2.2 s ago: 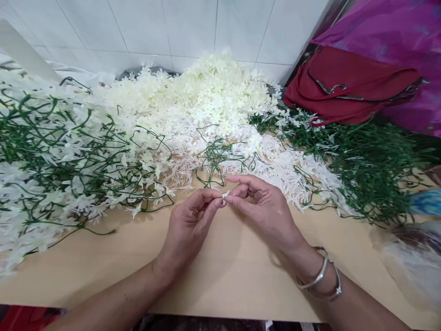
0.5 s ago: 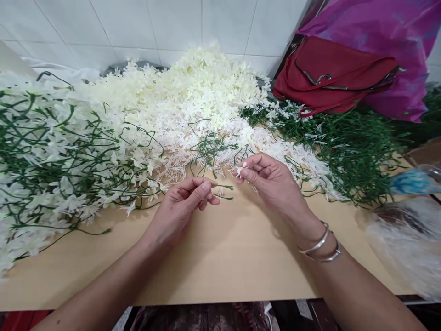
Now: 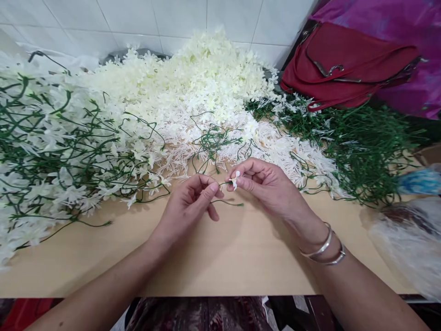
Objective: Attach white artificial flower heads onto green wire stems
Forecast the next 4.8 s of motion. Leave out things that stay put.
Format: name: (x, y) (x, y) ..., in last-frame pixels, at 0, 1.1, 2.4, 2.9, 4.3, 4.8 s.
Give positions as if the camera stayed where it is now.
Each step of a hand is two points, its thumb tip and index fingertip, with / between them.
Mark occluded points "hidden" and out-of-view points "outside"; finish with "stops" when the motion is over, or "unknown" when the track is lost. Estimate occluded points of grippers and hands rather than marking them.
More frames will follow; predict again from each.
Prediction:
white flower head: (235, 179) (227, 184) (218, 191) (223, 191) stops
green wire stem: (219, 195) (214, 207) (215, 214) stops
left hand: (220, 183)/(220, 193) (219, 188)/(220, 187) (214, 192)/(217, 194) (223, 193)/(219, 187) (216, 188)/(217, 193) (216, 189)/(216, 194)
right hand: (234, 180)/(235, 180) (223, 184)/(225, 185) (218, 189)/(222, 192) (220, 191)/(227, 189) (219, 187)/(224, 187) (218, 185)/(223, 185)

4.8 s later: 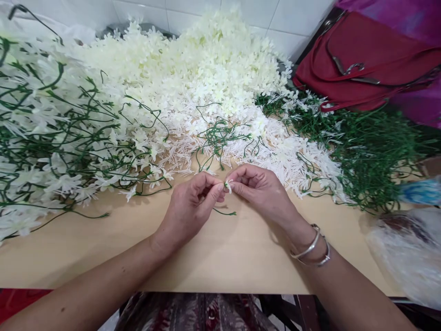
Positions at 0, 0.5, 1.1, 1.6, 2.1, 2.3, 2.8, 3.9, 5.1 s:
white flower head: (227, 186) (220, 213) stops
green wire stem: (219, 211) (200, 230) (195, 222) (195, 222) (195, 222) (195, 222) (195, 222) (195, 222) (208, 208)
white flower head: hidden hidden hidden hidden hidden hidden (246, 101) (252, 147) (280, 170)
thin white stamen: hidden hidden (229, 178) (234, 175) (248, 168) (255, 165) (273, 156) (271, 159) (295, 170)
left hand: (222, 186)/(221, 192) (200, 210)/(211, 203) (202, 157)/(209, 150) (211, 174)/(221, 167) (223, 112)/(229, 110) (235, 105)/(242, 102) (256, 94)/(247, 102) (258, 140)/(244, 147) (213, 241)/(222, 240)
right hand: (225, 182)/(229, 183) (227, 179)/(225, 175) (232, 175)/(233, 180) (238, 177)/(237, 176) (268, 165)/(267, 171) (264, 169)/(262, 176) (280, 156)/(276, 162) (276, 161)/(280, 165) (277, 168)/(286, 168)

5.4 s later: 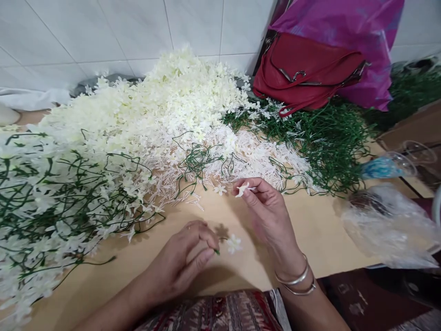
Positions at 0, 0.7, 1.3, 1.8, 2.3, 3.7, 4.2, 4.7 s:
green wire stem: (215, 250) (208, 210) (206, 211) (208, 208) (206, 212) (210, 216) hidden hidden
white flower head: (243, 189) (214, 205) (209, 210) (213, 204) (209, 209) (212, 215) hidden hidden
thin white stamen: (252, 188) (221, 201) (215, 204) (219, 201) (215, 204) hidden hidden hidden
left hand: (211, 245)/(216, 250) (204, 210)/(206, 212) (203, 209)/(205, 214) (205, 210)/(208, 208) (204, 211)/(206, 215) (206, 216)/(209, 221) unknown
right hand: (241, 189)/(244, 189) (213, 205)/(214, 206) (207, 208)/(210, 210) (210, 204)/(212, 206) (208, 207)/(211, 209) (209, 211)/(213, 213) (226, 195)/(228, 195) (225, 191)/(221, 194)

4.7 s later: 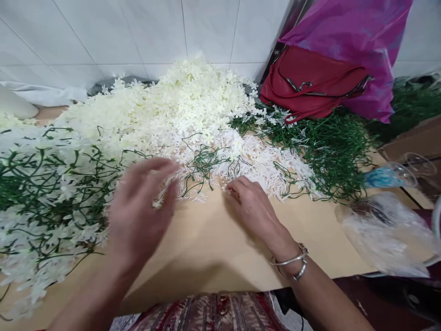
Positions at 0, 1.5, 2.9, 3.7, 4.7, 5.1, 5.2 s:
white flower head: (227, 188) (227, 188) (215, 183) (220, 186) (231, 189) (228, 191) (228, 191)
left hand: (189, 188)/(195, 175) (207, 190)/(210, 187) (214, 183)/(213, 181) (219, 190)/(222, 186) (205, 177)/(200, 162) (207, 139)/(212, 135) (207, 138)/(213, 136)

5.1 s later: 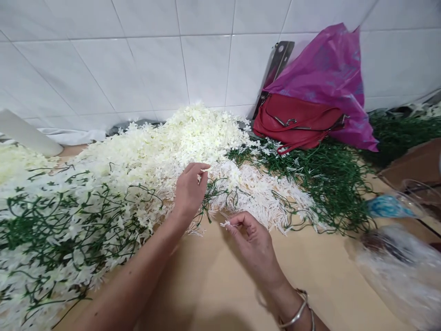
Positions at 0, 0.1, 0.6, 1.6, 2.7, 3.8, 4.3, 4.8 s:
white flower head: (226, 224) (226, 225) (222, 226) (225, 224) (220, 232) (220, 229) (217, 234) (215, 231)
green wire stem: hidden hidden hidden (182, 188) (207, 251) (210, 245) (211, 250) (212, 251)
thin white stamen: (223, 217) hidden hidden hidden (227, 230) (228, 228) (225, 233) hidden
left hand: (205, 172)/(210, 168) (206, 171)/(211, 169) (210, 189)/(215, 188) (193, 183)/(193, 182) (212, 225)/(209, 219) (215, 228)/(216, 227) (215, 232)/(216, 238) (213, 227)/(214, 233)
right hand: (228, 223)/(228, 228) (228, 223)/(228, 229) (228, 225)/(226, 231) (230, 224)/(228, 228) (220, 232)/(223, 232) (220, 230)/(223, 231) (215, 234)/(222, 237) (215, 229)/(219, 225)

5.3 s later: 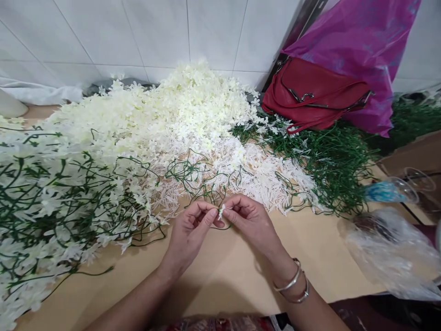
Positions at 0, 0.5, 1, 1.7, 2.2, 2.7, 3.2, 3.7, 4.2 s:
white flower head: (221, 212) (222, 211) (214, 210) (222, 266) stops
green wire stem: (218, 228) (219, 230) (210, 223) (217, 250) (198, 251) stops
thin white stamen: hidden hidden hidden hidden (220, 174) (214, 192) (223, 188) (228, 190) (233, 192)
white flower head: hidden hidden hidden hidden hidden hidden hidden (206, 142) (201, 157)
left hand: (219, 209)/(219, 215) (219, 210)/(219, 217) (205, 206)/(208, 205) (212, 258)/(216, 258) (216, 195)/(215, 177) (214, 192)/(211, 189) (211, 166)/(214, 162) (206, 143)/(211, 144) (196, 139)/(194, 141)
right hand: (221, 210)/(224, 211) (221, 209)/(225, 210) (222, 214)/(224, 198) (225, 146)/(223, 145) (221, 167)/(224, 171) (216, 192)/(218, 191) (221, 190)/(227, 187) (222, 206)/(219, 210) (236, 193)/(236, 190)

